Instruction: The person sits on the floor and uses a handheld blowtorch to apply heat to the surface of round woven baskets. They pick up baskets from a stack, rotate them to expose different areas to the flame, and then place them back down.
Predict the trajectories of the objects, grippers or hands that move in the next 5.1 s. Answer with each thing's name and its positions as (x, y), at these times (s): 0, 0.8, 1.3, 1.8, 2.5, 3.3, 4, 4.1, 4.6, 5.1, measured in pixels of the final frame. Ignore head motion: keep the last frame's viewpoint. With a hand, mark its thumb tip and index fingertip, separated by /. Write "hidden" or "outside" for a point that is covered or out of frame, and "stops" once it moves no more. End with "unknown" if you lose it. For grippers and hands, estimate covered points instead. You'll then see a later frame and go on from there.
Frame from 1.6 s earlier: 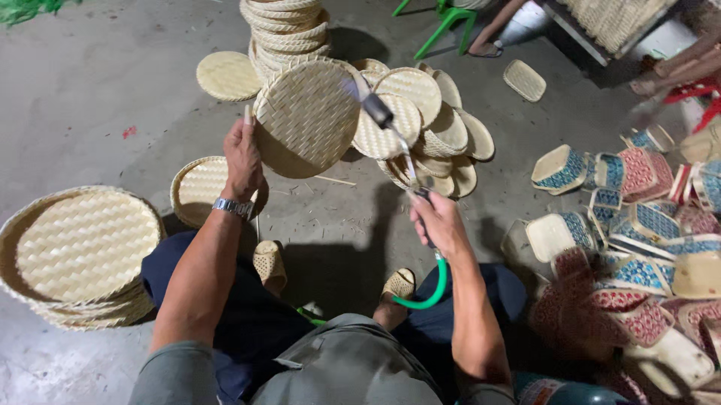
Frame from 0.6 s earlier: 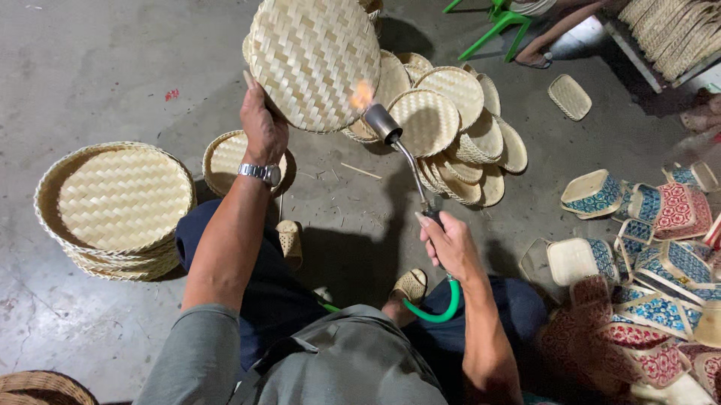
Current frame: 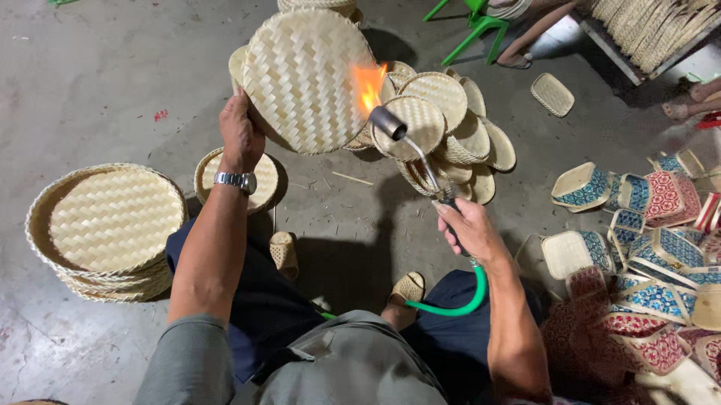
blowtorch with green hose: (429, 171) (392, 168) (370, 161) (366, 156) (382, 183) (426, 143) (434, 119) (439, 117) (468, 113) (499, 129)
round woven basket: (310, 81) (308, 103) (288, 120) (279, 145) (282, 131) (258, 152) (242, 168) (242, 170) (240, 178) (240, 178)
left hand: (237, 88)/(254, 87) (264, 103)/(270, 102) (268, 104)/(282, 98) (267, 108)/(277, 110) (249, 101)/(260, 91) (293, 157)/(294, 151) (238, 180)/(247, 191) (245, 186)/(248, 192) (276, 153)/(264, 152) (397, 141)/(390, 148)
right hand: (439, 206)/(443, 224) (402, 204)/(408, 220) (388, 195)/(397, 210) (381, 181)/(391, 196) (391, 198)/(399, 211) (435, 175)/(434, 184) (439, 154)/(436, 155) (441, 150)/(438, 152) (462, 150)/(459, 148) (488, 159)/(484, 158)

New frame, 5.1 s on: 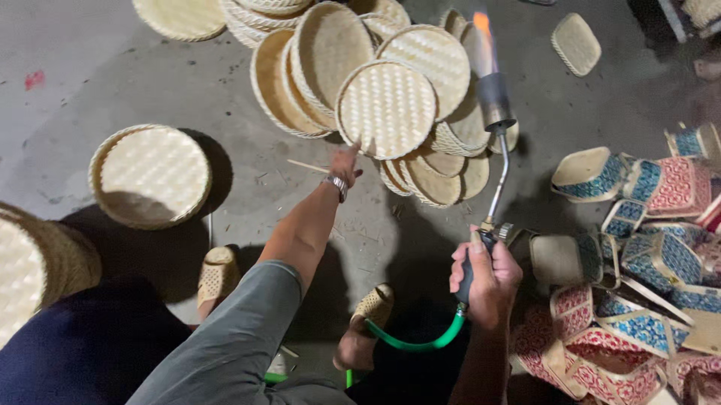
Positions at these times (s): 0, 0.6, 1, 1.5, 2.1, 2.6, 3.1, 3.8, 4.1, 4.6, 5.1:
blowtorch with green hose: (499, 189) (417, 239) (390, 273) (370, 307) (360, 293) (356, 284) (339, 265) (320, 294) (309, 291) (335, 279) (388, 240)
round woven basket: (385, 109) (341, 90) (269, 71) (214, 106) (207, 130) (218, 154) (229, 165) (193, 99) (202, 109) (193, 105) (239, 178)
left hand: (361, 140)/(353, 145) (313, 133)/(312, 139) (217, 141)/(220, 143) (121, 172)/(128, 165) (107, 178)/(105, 191) (113, 187)/(101, 191) (125, 186)/(120, 186) (91, 164)/(102, 148) (88, 175)/(103, 156) (72, 163)/(89, 154) (114, 174)/(138, 170)
right hand: (477, 240)/(470, 229) (419, 280)/(419, 290) (386, 323)/(390, 331) (369, 354)/(374, 360) (364, 335)/(371, 341) (360, 325)/(371, 334) (341, 309)/(353, 313) (325, 343)/(338, 348) (314, 342)/(322, 341) (331, 329)/(342, 328) (367, 300)/(383, 306)

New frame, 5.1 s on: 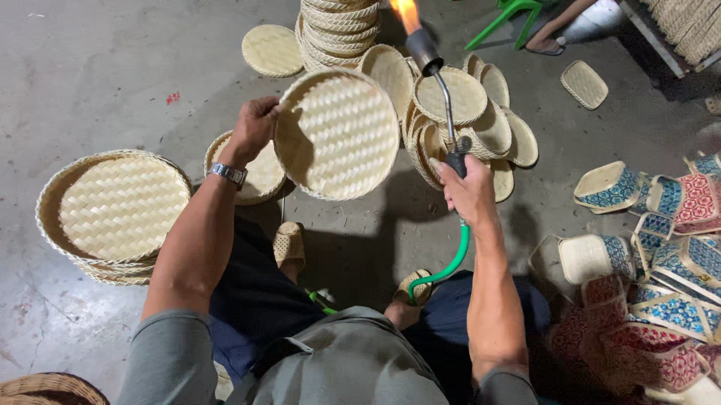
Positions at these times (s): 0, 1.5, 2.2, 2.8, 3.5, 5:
blowtorch with green hose: (451, 121) (436, 140) (406, 192) (417, 180) (416, 159) (394, 186)
round woven basket: (336, 134) (354, 187) (321, 78) (329, 92) (345, 129) (330, 141)
left hand: (283, 105)/(291, 108) (333, 145)/(334, 142) (273, 101)/(273, 107) (276, 106)/(274, 111) (297, 121)/(291, 107) (299, 120)/(304, 132)
right hand: (437, 165)/(445, 175) (426, 178)/(429, 187) (404, 223)/(413, 237) (418, 213)/(424, 223) (415, 192)/(420, 203) (402, 220)/(407, 230)

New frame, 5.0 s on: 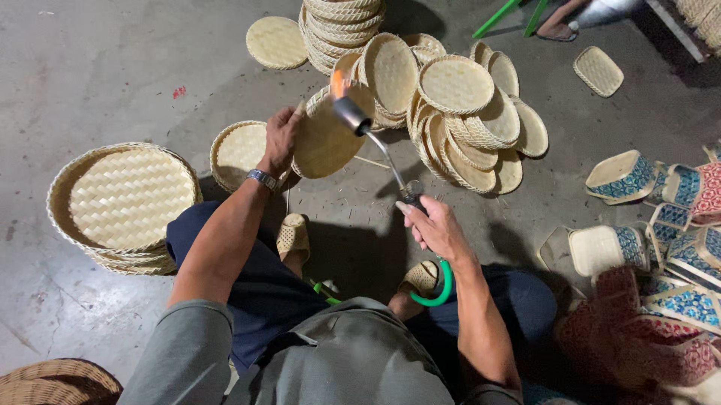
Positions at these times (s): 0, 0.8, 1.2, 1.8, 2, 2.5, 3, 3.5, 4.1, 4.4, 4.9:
blowtorch with green hose: (395, 172) (380, 184) (391, 173) (444, 138) (421, 159) (442, 141) (425, 158) (432, 146) (413, 156) (381, 145) (431, 139)
round woven basket: (331, 129) (330, 95) (322, 83) (323, 78) (319, 64) (312, 60) (293, 52) (316, 65) (320, 79) (327, 92) (270, 104)
left hand: (300, 108)/(306, 121) (280, 96)/(285, 98) (267, 86)/(272, 88) (257, 83)/(264, 82) (256, 78)/(260, 75) (246, 82)/(253, 78) (229, 77)/(242, 61) (251, 74)/(254, 77) (263, 79)/(271, 79) (273, 81)/(281, 82) (282, 106)/(284, 108)
right hand: (403, 207)/(408, 218) (393, 215)/(400, 228) (403, 211)/(405, 220) (450, 174)/(453, 192) (429, 193)/(435, 210) (448, 180)/(449, 198) (434, 199)/(435, 213) (441, 180)/(441, 195) (420, 186)/(427, 200) (402, 180)/(407, 192) (441, 171)/(442, 180)

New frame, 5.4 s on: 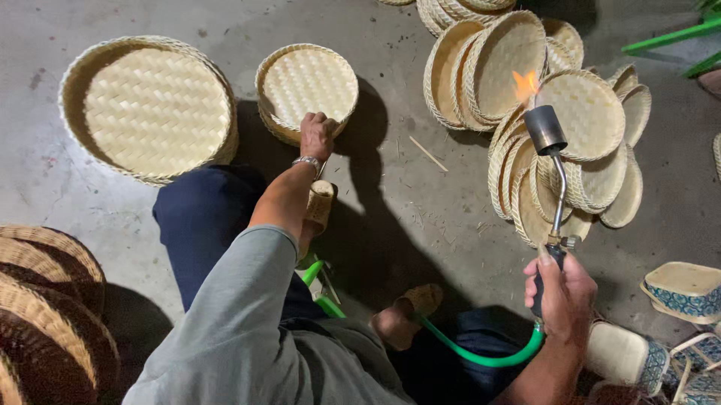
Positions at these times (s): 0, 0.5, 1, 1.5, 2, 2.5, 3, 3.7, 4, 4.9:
blowtorch with green hose: (560, 208) (575, 200) (606, 224) (602, 229) (604, 236) (624, 262) (647, 284) (640, 290) (649, 307) (653, 301)
bunch of nested woven baskets: (486, 70) (486, 70) (486, 70) (510, 59) (469, 97) (411, 206) (439, 215) stops
bunch of nested woven baskets: (532, 182) (532, 182) (532, 182) (532, 182) (532, 182) (532, 182) (532, 182) (491, 195) (476, 212) (401, 230)
left hand: (329, 125)/(338, 122) (342, 147)/(344, 115) (454, 82)/(411, 77) (493, 83)/(446, 56) (427, 128)/(411, 111) (369, 203)/(343, 183) (525, 173)/(496, 127) (494, 178)/(480, 163) (466, 183)/(455, 162) (373, 198)/(365, 181)
right hand: (543, 253)/(533, 268) (555, 251)/(550, 243) (577, 271)/(565, 264) (574, 271)/(565, 269) (576, 274)/(561, 282) (587, 296)/(573, 301) (605, 318)/(596, 312) (596, 318)/(583, 326) (601, 332)/(587, 334) (600, 328)/(587, 334)

